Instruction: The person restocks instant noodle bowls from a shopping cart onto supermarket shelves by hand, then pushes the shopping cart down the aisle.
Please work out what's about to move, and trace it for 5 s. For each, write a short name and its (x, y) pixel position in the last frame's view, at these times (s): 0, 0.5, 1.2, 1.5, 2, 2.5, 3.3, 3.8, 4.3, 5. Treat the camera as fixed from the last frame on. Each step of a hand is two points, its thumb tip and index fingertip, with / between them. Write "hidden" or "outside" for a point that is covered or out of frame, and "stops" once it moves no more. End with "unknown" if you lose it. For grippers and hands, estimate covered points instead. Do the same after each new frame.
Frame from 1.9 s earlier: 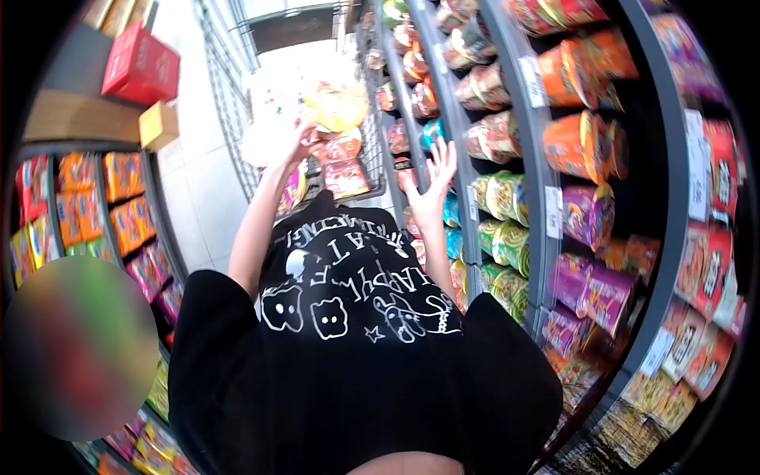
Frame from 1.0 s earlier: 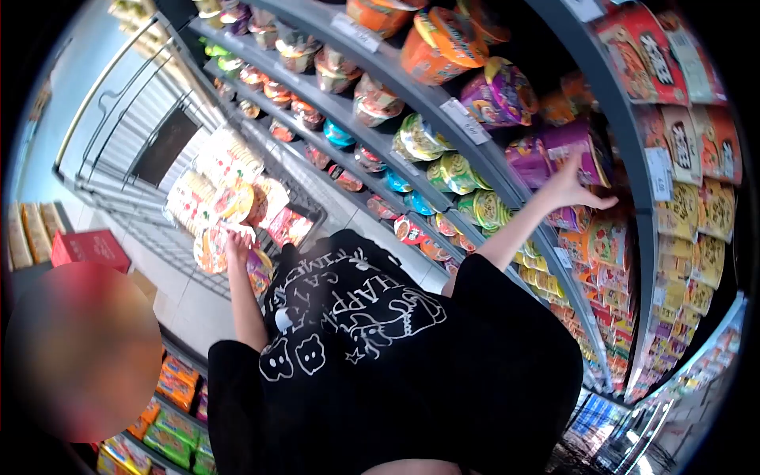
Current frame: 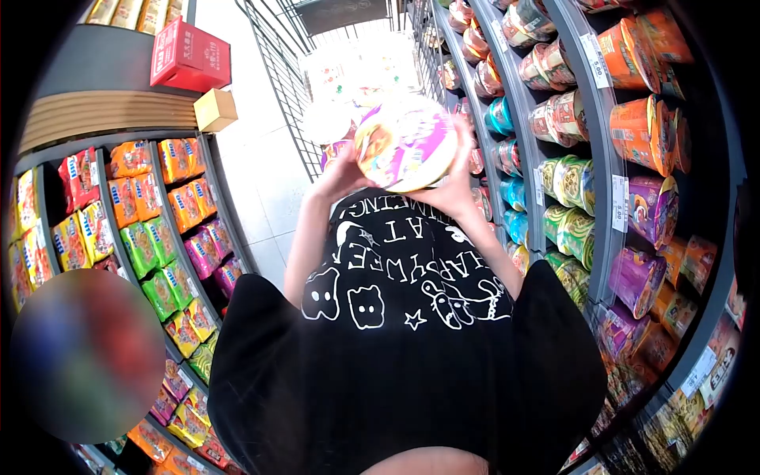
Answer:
yellow-lidded noodle bowl: (379, 101) (380, 103) (376, 101) (321, 64) (315, 87) (286, 22) stops
large purple noodle bowl: (406, 145) (429, 141) (436, 132) (399, 102) (386, 119) (374, 127) (336, 39) stops
left hand: (352, 140)/(377, 140) (376, 113)/(381, 123) (361, 112)/(361, 116) (319, 80)/(320, 84) (312, 98)/(314, 101) (333, 144)/(319, 130) (328, 139)/(317, 130) (320, 115)/(313, 92) (374, 75)/(375, 67) (369, 63)/(368, 58)
right hand: (400, 190)/(458, 118) (445, 156)/(435, 146) (449, 146)/(455, 133) (411, 106)/(424, 95) (398, 113)/(400, 104) (385, 114)/(384, 103) (415, 129)/(426, 112) (439, 19)/outside unknown

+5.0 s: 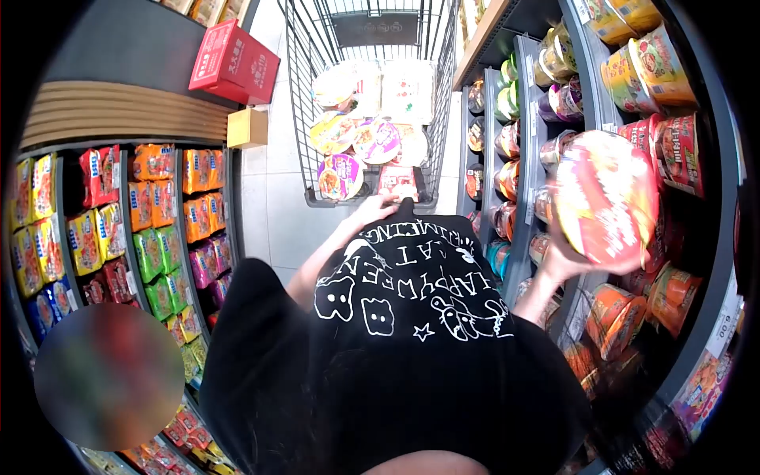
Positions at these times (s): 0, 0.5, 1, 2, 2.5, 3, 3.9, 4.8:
red noodle bowl: (606, 199) (410, 151) (388, 82) (380, 82) stops
red noodle bowl: (677, 152) (677, 152) (677, 152) (677, 152) (684, 162) (453, 180) (418, 95) (416, 121)
left hand: (395, 211)/(397, 197) (367, 143)/(396, 153) (375, 80)/(379, 81) (374, 133)/(373, 125) (380, 163)/(382, 152) (430, 175)/(438, 172) (409, 99)/(406, 96) (403, 117)/(402, 117)
right hand: (546, 210)/(640, 244) (400, 190)/(457, 133) (465, 202)/(513, 185) (684, 177)/(721, 223) (673, 160)/(704, 203) (446, 218)/(483, 189) (492, 229)/(528, 219) (484, 234)/(514, 223)

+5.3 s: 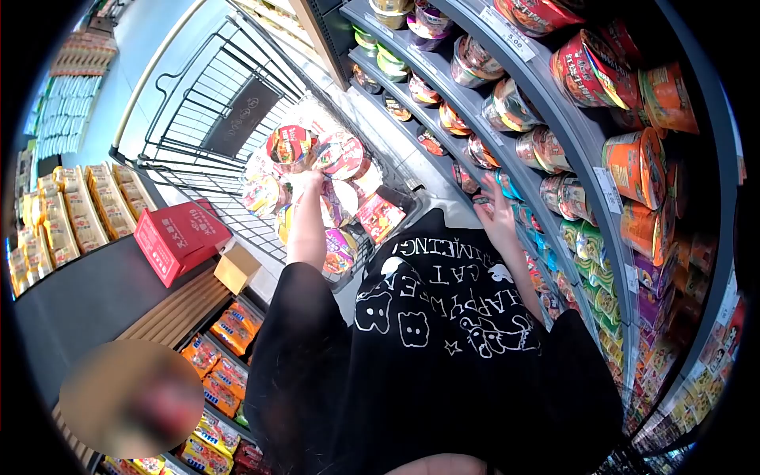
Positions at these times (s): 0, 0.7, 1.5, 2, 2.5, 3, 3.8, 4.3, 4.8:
red noodle bowl: (291, 148) (296, 162) (297, 176) stops
yellow BIG noodle bowl: hidden hidden outside outside outside (383, 170) (281, 114) (298, 117) (299, 117)
left hand: (321, 171)/(313, 171) (291, 177)/(297, 184) (315, 208)/(323, 213) (364, 197)/(375, 202) (335, 214)/(343, 211) (352, 208)/(360, 194) (280, 118)/(284, 117) (308, 121)/(309, 118) (321, 163)/(313, 157)
right hand: (476, 206)/(491, 175) (475, 217)/(487, 188) (472, 184)/(479, 154) unknown

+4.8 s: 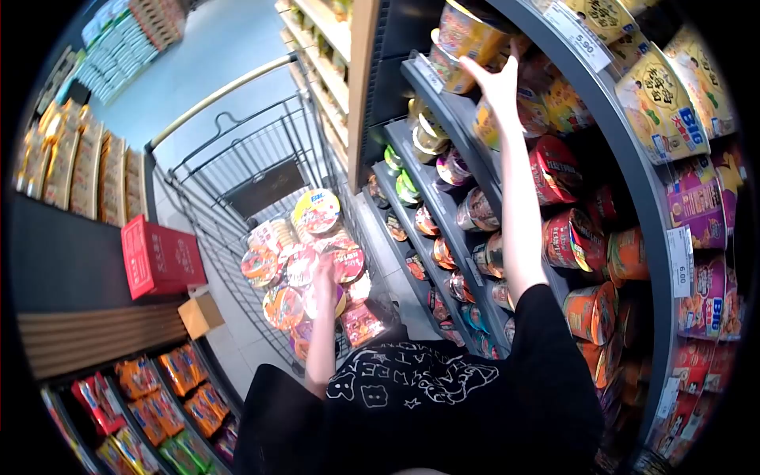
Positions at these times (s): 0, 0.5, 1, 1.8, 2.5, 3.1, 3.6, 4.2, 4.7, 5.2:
yellow BIG noodle bowl: (473, 32) (468, 27) (426, 112) (283, 256) (274, 207) (273, 220) stops
small purple noodle cup: (455, 166) (455, 166) (455, 166) (455, 166) (455, 166) (455, 166) (455, 166) (455, 166) (450, 169) (355, 281)
left hand: (329, 264)/(322, 255) (325, 315)/(325, 305) (309, 321)/(308, 307) (281, 276)/(288, 271) (269, 219)/(275, 218) (269, 229)/(275, 226) (331, 329)/(327, 315) (343, 349)/(340, 336) (342, 351)/(333, 341) (340, 347)/(331, 336)
right hand: (463, 62)/(514, 41) (451, 26)/(510, 28) (411, 160)/(482, 128) (386, 333)/(377, 302) (385, 339)/(381, 308) (385, 343)/(384, 307) (383, 340)/(380, 307) (422, 178)/(443, 161) (439, 175)/(462, 159) (354, 299)/(346, 271)

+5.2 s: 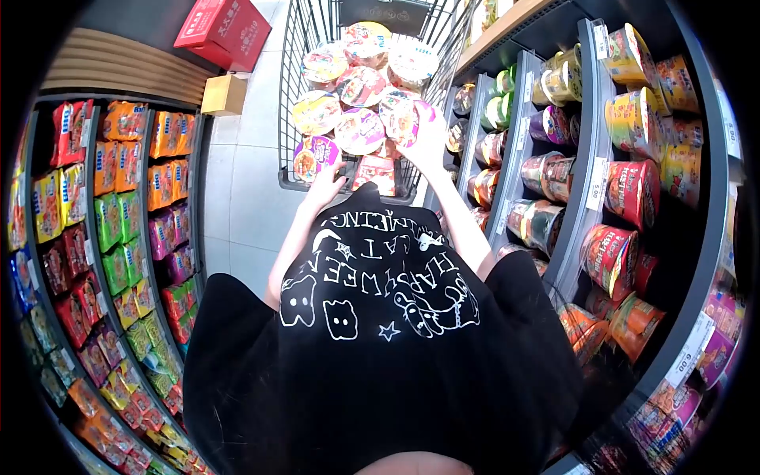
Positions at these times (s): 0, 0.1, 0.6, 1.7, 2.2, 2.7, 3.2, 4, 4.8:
small purple noodle cup: (414, 123) (406, 129) (402, 135) (402, 139) (401, 139) (400, 138) (402, 134) (409, 117) (413, 120)
small pale yellow noodle cup: (563, 83) (563, 83) (563, 83) (557, 83) (428, 120) (332, 160) (321, 160) (355, 146) (395, 145)
left hand: (344, 179)/(343, 164) (343, 183)/(343, 167) (339, 191)/(339, 179) (336, 194)/(335, 180) (344, 179)/(342, 166) (323, 166)/(318, 161) (311, 166)/(310, 167) (346, 148)/(341, 139) (403, 127)/(398, 133)
right hand: (400, 138)/(418, 106) (397, 146)/(407, 111) (400, 156)/(402, 121) (553, 61)/(568, 62) (410, 119)/(426, 101) (381, 143)/(387, 137) (391, 120)/(387, 124) (403, 131)/(398, 127) (416, 161)/(408, 161)

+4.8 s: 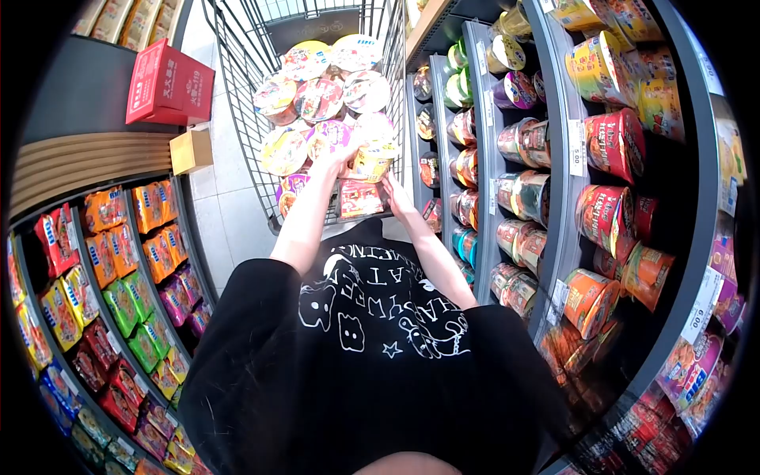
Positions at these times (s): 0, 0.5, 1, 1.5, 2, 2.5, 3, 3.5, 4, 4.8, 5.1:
small pale yellow noodle cup: (367, 159) (377, 136) (379, 157) (379, 167) stops
dark noodle bowl with white and orange lid: (532, 194) (532, 194) (532, 194) (532, 194) (532, 194) (532, 194) (532, 194) (530, 192) (451, 184) (281, 147) (276, 150)
red rectangular noodle box: (361, 198) (360, 196) (343, 201) (332, 201) (333, 203) (343, 205) stops
left hand: (368, 142)/(367, 147) (369, 144)/(368, 146) (370, 161)/(372, 150) (372, 175)/(366, 169) (353, 174)/(340, 173) (355, 185)/(331, 177) (344, 193)/(333, 182) (339, 207)/(332, 193) (363, 207)/(362, 184) (270, 161)/(274, 160) (266, 170)/(268, 167)
right hand: (391, 170)/(385, 171) (364, 212)/(380, 180) (354, 228)/(352, 196) (384, 191)/(389, 185) (339, 212)/(378, 193) (359, 215)/(368, 211) (383, 205)/(390, 188) (548, 210)/(538, 205) (463, 217)/(456, 212) (421, 187)/(414, 184) (506, 190)/(503, 187)

